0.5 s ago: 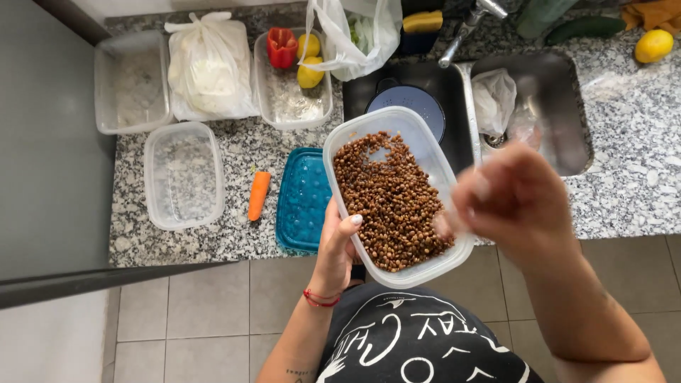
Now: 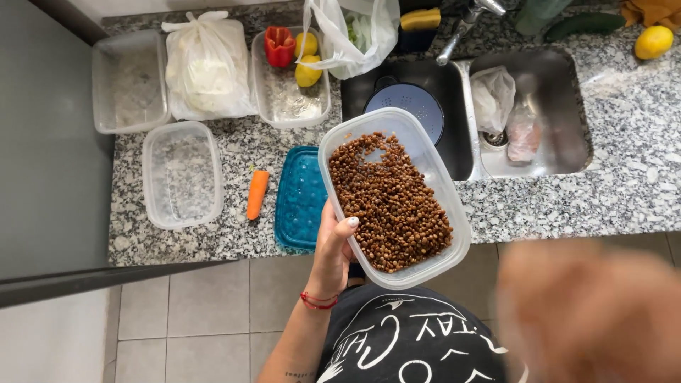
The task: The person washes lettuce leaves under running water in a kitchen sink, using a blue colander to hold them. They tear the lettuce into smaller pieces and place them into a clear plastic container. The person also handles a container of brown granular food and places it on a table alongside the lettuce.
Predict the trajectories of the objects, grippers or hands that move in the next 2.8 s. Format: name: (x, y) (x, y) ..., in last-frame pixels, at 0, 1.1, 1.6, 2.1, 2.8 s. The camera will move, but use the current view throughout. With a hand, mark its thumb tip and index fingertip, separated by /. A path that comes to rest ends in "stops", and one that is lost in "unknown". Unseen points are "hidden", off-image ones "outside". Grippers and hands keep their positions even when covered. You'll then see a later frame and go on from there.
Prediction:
clear plastic container of brown lentils: (394, 198) (415, 157) (470, 165) outside outside
teal plastic lid: (306, 198) (306, 198) (331, 201) outside outside
left hand: (353, 216)/(344, 184) (314, 220)/(309, 209) (309, 259)/(320, 245) (551, 268)/(546, 222) outside
right hand: (594, 115)/(562, 81) (468, 181)/(471, 143) (531, 196)/(539, 164) outside outside

